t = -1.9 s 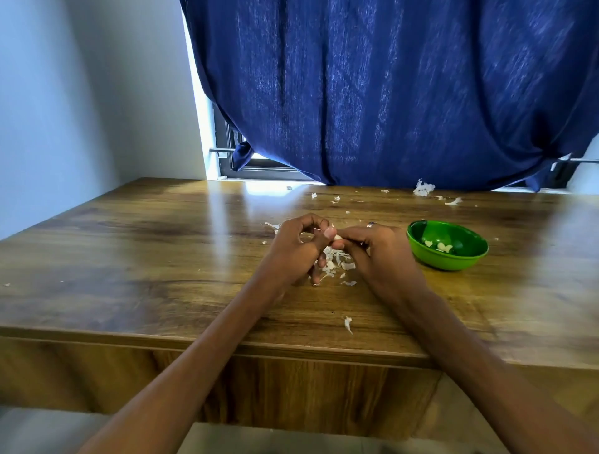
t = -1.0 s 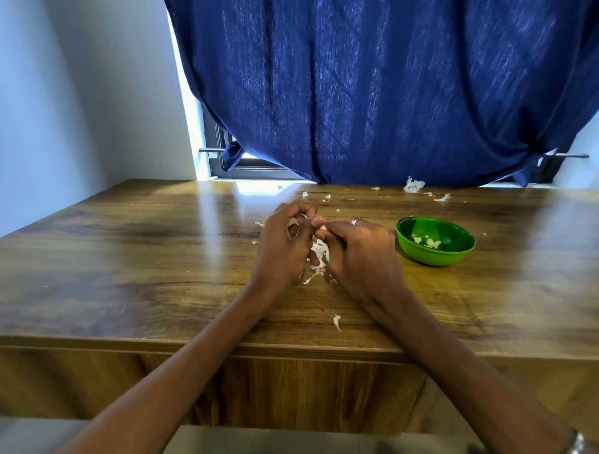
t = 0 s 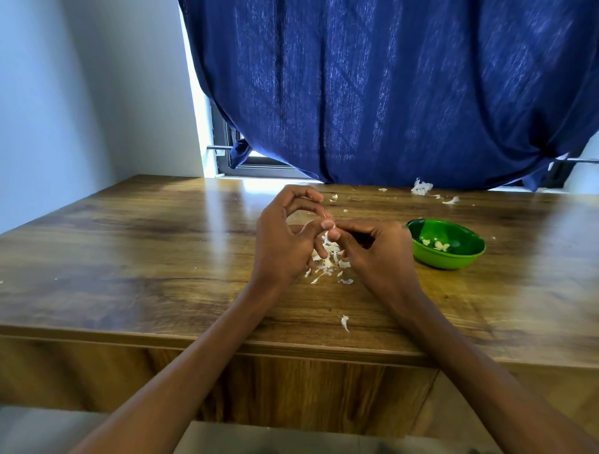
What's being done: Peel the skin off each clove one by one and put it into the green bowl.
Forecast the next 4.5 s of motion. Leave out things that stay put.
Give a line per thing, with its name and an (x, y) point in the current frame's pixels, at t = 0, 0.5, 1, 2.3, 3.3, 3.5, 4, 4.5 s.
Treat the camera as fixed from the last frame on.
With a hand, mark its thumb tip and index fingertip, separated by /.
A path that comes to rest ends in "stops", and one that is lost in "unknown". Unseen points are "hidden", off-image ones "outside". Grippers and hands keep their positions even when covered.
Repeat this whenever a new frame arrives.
garlic clove: (332, 226) (329, 227) (346, 223) (334, 226) (339, 224) (340, 223) (345, 221) (341, 224)
left hand: (329, 217)/(318, 200) (314, 231)/(320, 217) (321, 232)/(339, 231) (330, 225)/(327, 221) (333, 231)/(333, 224) (331, 232)/(335, 227) (314, 237)/(331, 232) (338, 234)/(328, 235)
right hand: (332, 232)/(330, 217) (328, 233)/(327, 223) (349, 222)/(347, 221) (337, 229)/(335, 216) (340, 226)/(342, 220) (340, 225)/(343, 220) (349, 220)/(349, 217) (343, 225)/(346, 218)

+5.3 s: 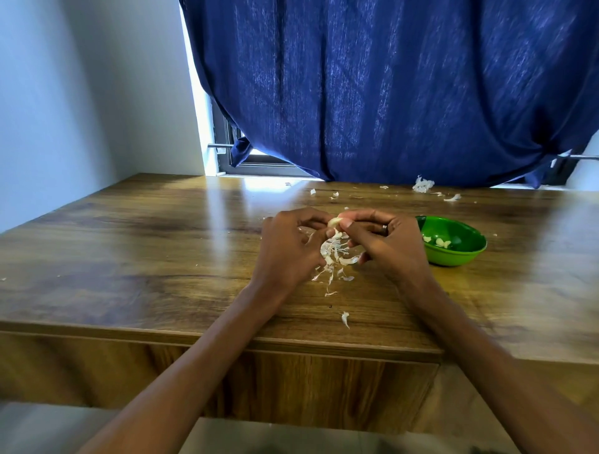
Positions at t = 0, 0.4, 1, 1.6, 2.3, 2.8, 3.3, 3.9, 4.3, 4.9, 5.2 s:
left hand: (332, 228)/(333, 221) (329, 228)/(332, 223) (326, 234)/(331, 231) (320, 240)/(328, 235) (332, 221)/(335, 214) (328, 226)/(332, 216) (332, 228)/(334, 219) (333, 237)/(331, 224) (330, 239)/(331, 224) (324, 242)/(332, 227) (333, 233)/(336, 213)
right hand: (342, 221)/(344, 216) (342, 225)/(340, 220) (342, 227)/(339, 222) (343, 228)/(340, 223) (348, 220)/(344, 207) (346, 221)/(343, 217) (346, 222)/(345, 218) (339, 231)/(342, 229) (338, 235)/(340, 233) (337, 235)/(340, 240) (335, 229)/(339, 234)

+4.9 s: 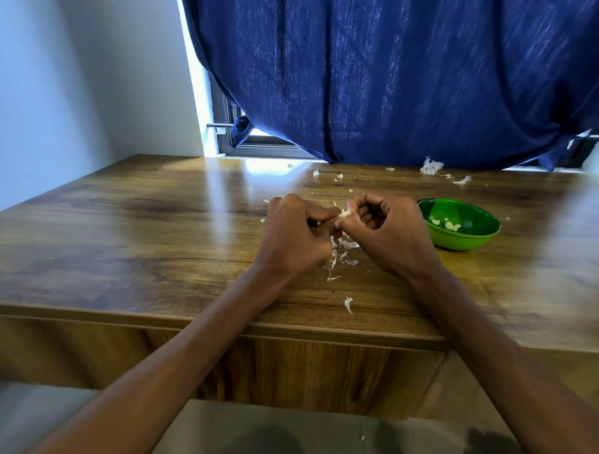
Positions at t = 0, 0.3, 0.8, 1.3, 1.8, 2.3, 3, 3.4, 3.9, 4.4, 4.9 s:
garlic clove: (344, 214) (346, 209) (344, 200) (345, 192) (341, 204) stops
left hand: (327, 224)/(336, 208) (336, 214)/(340, 194) (343, 204)/(336, 192) (335, 203)/(338, 195) (336, 202)/(334, 203) (339, 206)/(333, 207) (333, 205)/(337, 210) (332, 210)/(331, 210) (333, 205)/(334, 206) (335, 211)/(335, 208) (336, 211)/(337, 208)
right hand: (342, 216)/(345, 222) (339, 210)/(343, 216) (348, 203)/(344, 193) (348, 202)/(345, 192) (346, 210)/(345, 193) (345, 209)/(342, 193) (345, 208)/(343, 192) (344, 213)/(340, 195) (344, 211)/(341, 194) (345, 216)/(342, 201) (347, 214)/(344, 194)

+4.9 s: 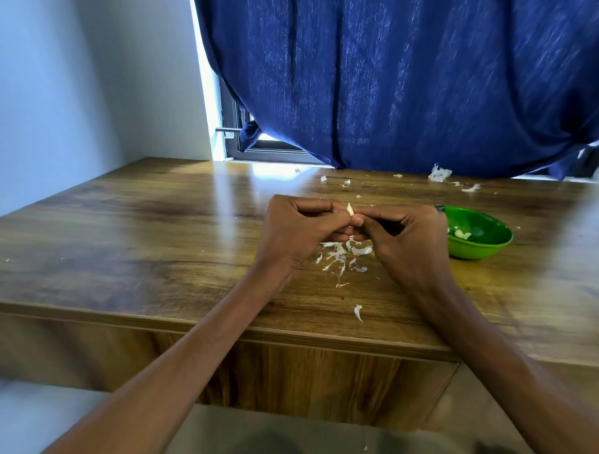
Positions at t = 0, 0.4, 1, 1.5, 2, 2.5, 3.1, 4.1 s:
left hand: (345, 217)/(347, 214) (344, 217)/(344, 214) (343, 211)/(344, 210) (339, 209)/(340, 209) (336, 206)/(341, 209) (336, 207)/(339, 208) (336, 215)/(339, 213) (335, 203)/(340, 207)

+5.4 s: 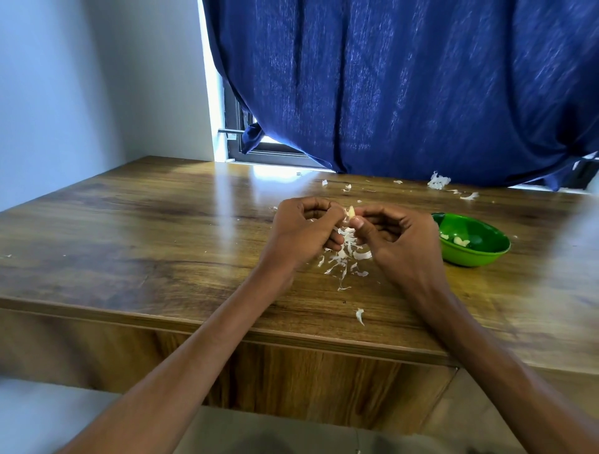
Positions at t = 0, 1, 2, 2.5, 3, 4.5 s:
left hand: (340, 212)/(344, 216) (338, 213)/(338, 214) (334, 213)/(333, 213) (334, 214)/(335, 213) (326, 225)/(333, 217) (355, 225)/(345, 221)
right hand: (354, 222)/(354, 207) (362, 216)/(365, 203) (345, 228)/(346, 215) (340, 233)/(346, 216) (353, 225)/(358, 210) (351, 226)/(355, 207)

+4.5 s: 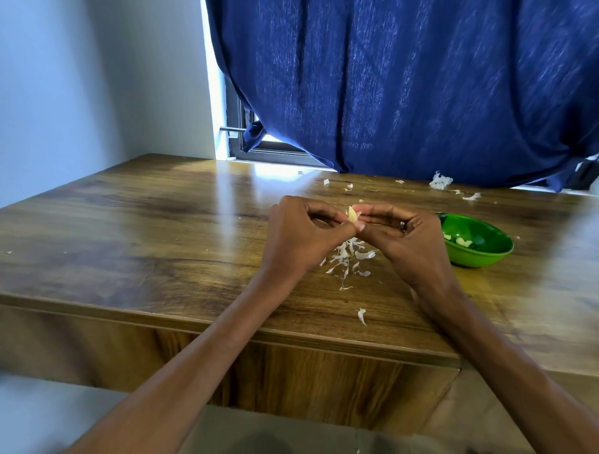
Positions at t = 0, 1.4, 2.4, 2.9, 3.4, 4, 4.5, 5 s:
left hand: (357, 224)/(347, 221) (354, 232)/(347, 227) (352, 226)/(347, 228) (353, 222)/(349, 213) (346, 221)/(345, 215) (352, 220)/(347, 216) (342, 215)/(341, 215) (345, 216)/(349, 216)
right hand: (353, 226)/(357, 207) (358, 229)/(358, 212) (357, 228)/(354, 210) (358, 226)/(359, 208) (352, 230)/(356, 214) (355, 230)/(356, 214) (356, 223)/(351, 221) (349, 226)/(355, 214)

